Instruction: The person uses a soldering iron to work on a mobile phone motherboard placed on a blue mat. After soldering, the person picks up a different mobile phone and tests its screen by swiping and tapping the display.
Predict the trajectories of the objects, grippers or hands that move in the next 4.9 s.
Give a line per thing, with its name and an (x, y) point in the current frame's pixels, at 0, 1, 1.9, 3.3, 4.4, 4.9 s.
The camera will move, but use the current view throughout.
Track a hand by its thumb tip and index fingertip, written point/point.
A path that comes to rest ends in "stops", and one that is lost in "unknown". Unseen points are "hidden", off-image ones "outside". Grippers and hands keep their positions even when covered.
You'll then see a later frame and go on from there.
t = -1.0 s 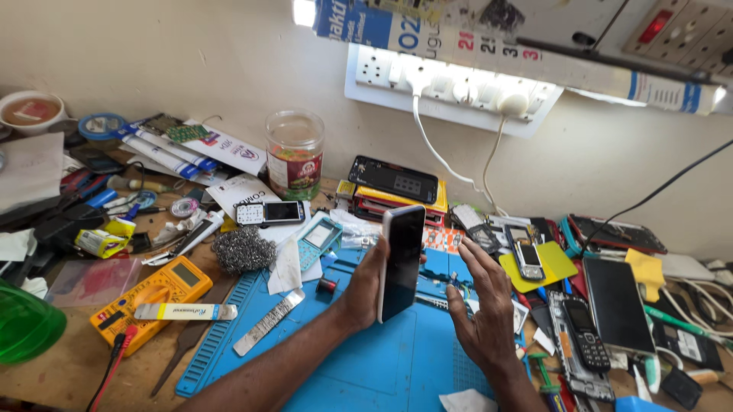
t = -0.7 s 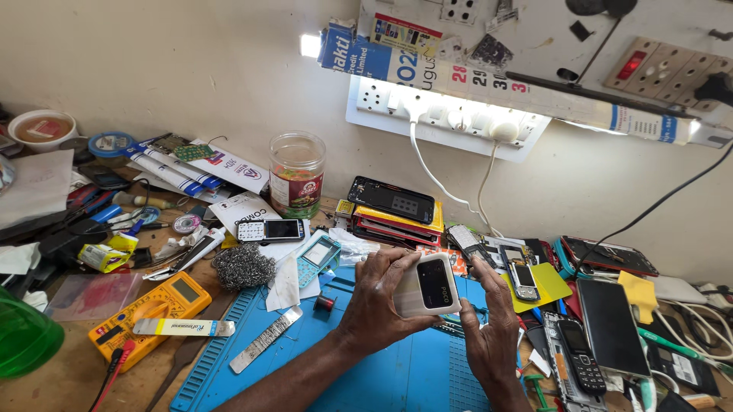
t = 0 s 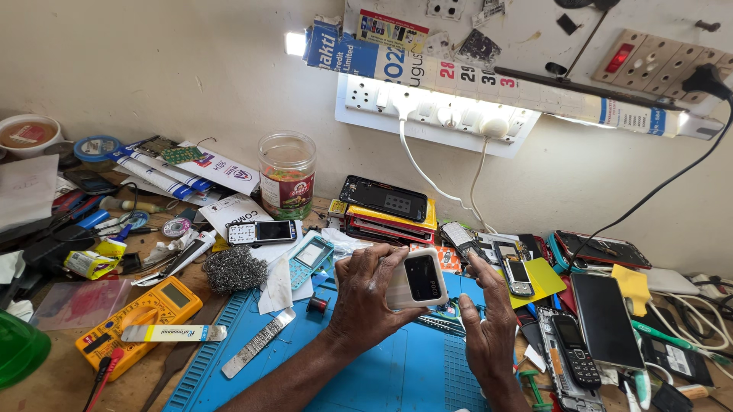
smartphone in a whitish case: (399, 280) (399, 304) (392, 283) (384, 282) (389, 281) (396, 293)
left hand: (429, 321)/(406, 251) (426, 342)/(425, 279) (389, 273)/(408, 262) (348, 249)/(393, 255) (354, 249)/(404, 255) (366, 256)/(413, 265)
right hand: (463, 299)/(474, 259) (428, 303)/(439, 279) (459, 312)/(461, 274) (414, 311)/(412, 294) (397, 335)/(414, 279) (425, 296)/(427, 270)

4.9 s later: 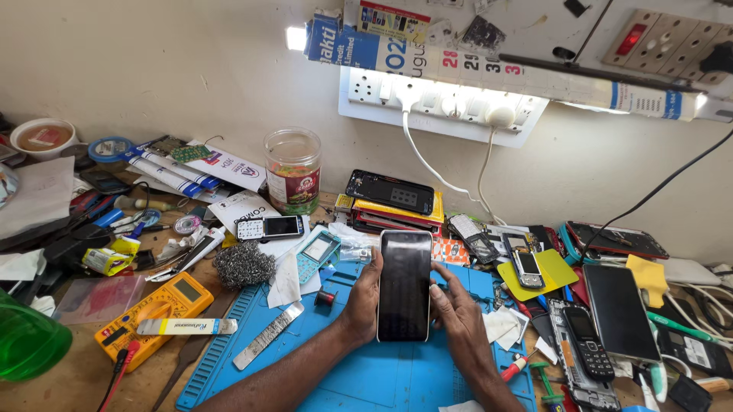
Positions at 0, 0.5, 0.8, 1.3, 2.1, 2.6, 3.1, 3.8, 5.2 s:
smartphone in a whitish case: (404, 285) (401, 283) (411, 292) (410, 293) (404, 283) (404, 283) (401, 278) (508, 249) (492, 263)
left hand: (373, 249)/(421, 257) (369, 247)/(417, 259) (383, 256)/(425, 268) (384, 254)/(428, 265) (372, 247)/(420, 253) (370, 245)/(422, 253) (369, 247)/(415, 250) (381, 240)/(401, 219) (400, 251)/(404, 232)
right hand: (433, 288)/(436, 262) (421, 307)/(426, 266) (418, 304)/(436, 257) (428, 298)/(443, 258) (418, 316)/(421, 283) (410, 327)/(408, 298) (411, 319)/(447, 262) (506, 293)/(551, 248) (479, 290)/(523, 263)

